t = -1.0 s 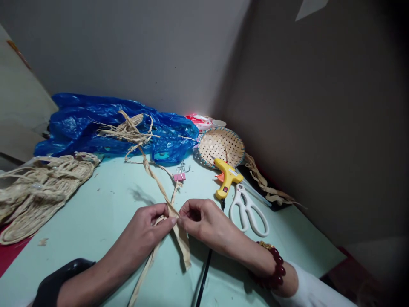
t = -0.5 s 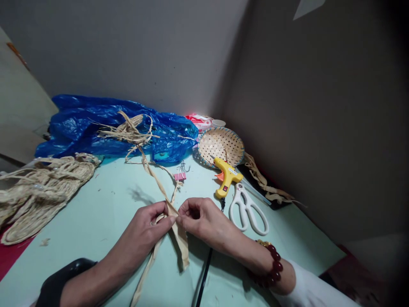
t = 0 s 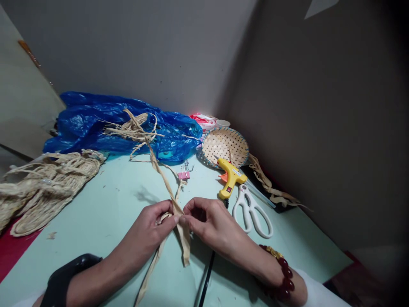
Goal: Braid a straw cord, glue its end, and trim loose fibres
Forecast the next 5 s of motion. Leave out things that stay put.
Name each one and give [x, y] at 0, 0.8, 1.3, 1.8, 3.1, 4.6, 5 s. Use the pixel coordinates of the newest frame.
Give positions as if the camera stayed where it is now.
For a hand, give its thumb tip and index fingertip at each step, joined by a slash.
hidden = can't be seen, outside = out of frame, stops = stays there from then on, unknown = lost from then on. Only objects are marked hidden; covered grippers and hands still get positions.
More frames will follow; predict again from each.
right hand: [183, 217]/[186, 223] [181, 227]/[183, 226] outside [274, 161]/[269, 161] [190, 201]/[194, 212] [192, 218]/[192, 221] [193, 211]/[193, 219]

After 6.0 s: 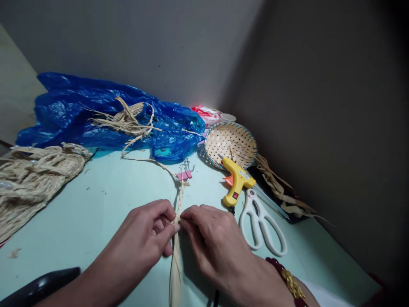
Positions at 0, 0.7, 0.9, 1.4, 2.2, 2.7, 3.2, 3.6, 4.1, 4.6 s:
left hand: [182, 226]/[176, 233] [186, 225]/[175, 238] [186, 225]/[175, 241] [184, 224]/[175, 236] [182, 229]/[171, 236] [178, 226]/[172, 241] [171, 227]/[166, 245] [179, 228]/[171, 247] [164, 241]/[173, 243] [175, 212]/[175, 217]
right hand: [189, 228]/[184, 234] [197, 249]/[189, 256] [192, 250]/[183, 262] [176, 263]/[172, 231] [176, 232]/[177, 243] [178, 223]/[183, 244] [180, 229]/[189, 248] [182, 225]/[180, 250] [180, 229]/[183, 256] [187, 230]/[183, 251]

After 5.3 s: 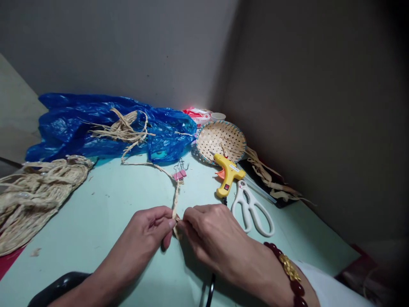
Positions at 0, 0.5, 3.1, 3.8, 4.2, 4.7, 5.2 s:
braided straw cord: [176, 200] [175, 200] hidden [171, 201] [172, 199] [171, 201] [166, 220]
long thin straw strip: hidden hidden [220, 183] [183, 225] [188, 227] [180, 237] [165, 273]
left hand: [180, 220]/[171, 236] [181, 219]/[180, 231] unknown
right hand: [186, 226]/[193, 239] [184, 253]/[172, 249] [274, 188]/[254, 183] [190, 230]/[201, 245] [197, 236]/[207, 249] [192, 260]/[192, 263] [165, 210]/[166, 213]

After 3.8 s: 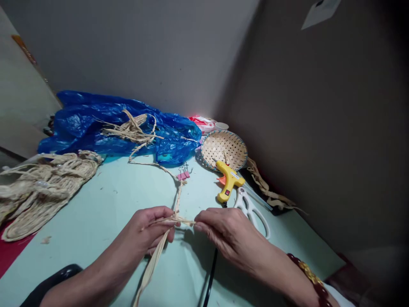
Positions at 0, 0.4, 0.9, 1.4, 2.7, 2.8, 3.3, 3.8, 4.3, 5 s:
braided straw cord: [178, 200] [180, 198] [179, 200] [174, 217] [174, 228] [174, 229] [180, 201] [179, 200] [184, 201] [186, 200]
long thin straw strip: [189, 223] [194, 225] [185, 234] [172, 265] [167, 268] [167, 269] [180, 267] [213, 275] [197, 229] hidden
left hand: [180, 219]/[179, 227] [183, 214]/[182, 223] [183, 220]/[180, 229] [176, 223]/[171, 239] [176, 229]/[170, 242] [177, 228]/[171, 242] [184, 219]/[180, 231] [186, 222]/[189, 221] [189, 220]/[192, 214] [191, 221]/[195, 212]
right hand: [197, 226]/[205, 242] [202, 234]/[210, 246] [195, 257]/[194, 259] [174, 207]/[174, 210] [177, 215]/[182, 222] [178, 203]/[180, 209] [187, 238]/[194, 235] [197, 227]/[193, 229] [202, 232]/[205, 243] [193, 226]/[189, 232]

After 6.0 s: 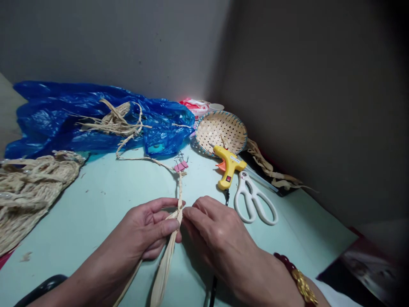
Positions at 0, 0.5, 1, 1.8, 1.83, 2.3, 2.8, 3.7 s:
left hand: [185, 214]/[180, 201] [182, 214]/[185, 225] [179, 213]/[178, 226] [178, 211]/[169, 236] [178, 210]/[169, 236] [179, 214]/[174, 234] unknown
right hand: [195, 229]/[186, 234] [186, 216]/[182, 227] [181, 215]/[181, 231] [186, 226]/[179, 223] [187, 230]/[178, 224] [188, 238]/[179, 243] [174, 257]/[162, 244] [173, 221]/[179, 230]

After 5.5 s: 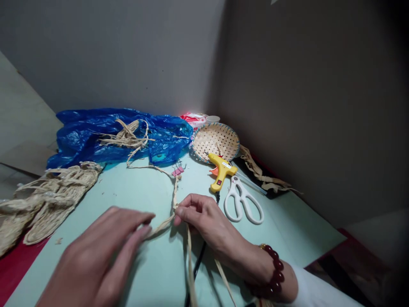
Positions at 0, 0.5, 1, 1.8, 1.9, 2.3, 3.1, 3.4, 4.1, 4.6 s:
braided straw cord: [175, 194] [175, 195] [173, 195] [174, 197] [173, 198] [171, 198] stops
left hand: [150, 236]/[158, 226] [177, 214]/[173, 230] [175, 210]/[169, 229] [176, 215]/[165, 232] [176, 216]/[163, 232] [176, 215]/[168, 231] [173, 220]/[170, 231] [168, 218]/[168, 208] [164, 219]/[166, 234] [164, 234]/[171, 241]
right hand: [177, 212]/[179, 219] [181, 218]/[179, 228] [179, 214]/[180, 224] [181, 221]/[183, 232] [179, 224]/[177, 237] [164, 247]/[161, 247] [176, 224]/[175, 239] [168, 223]/[166, 243] [170, 221]/[172, 229] [169, 218]/[168, 229]

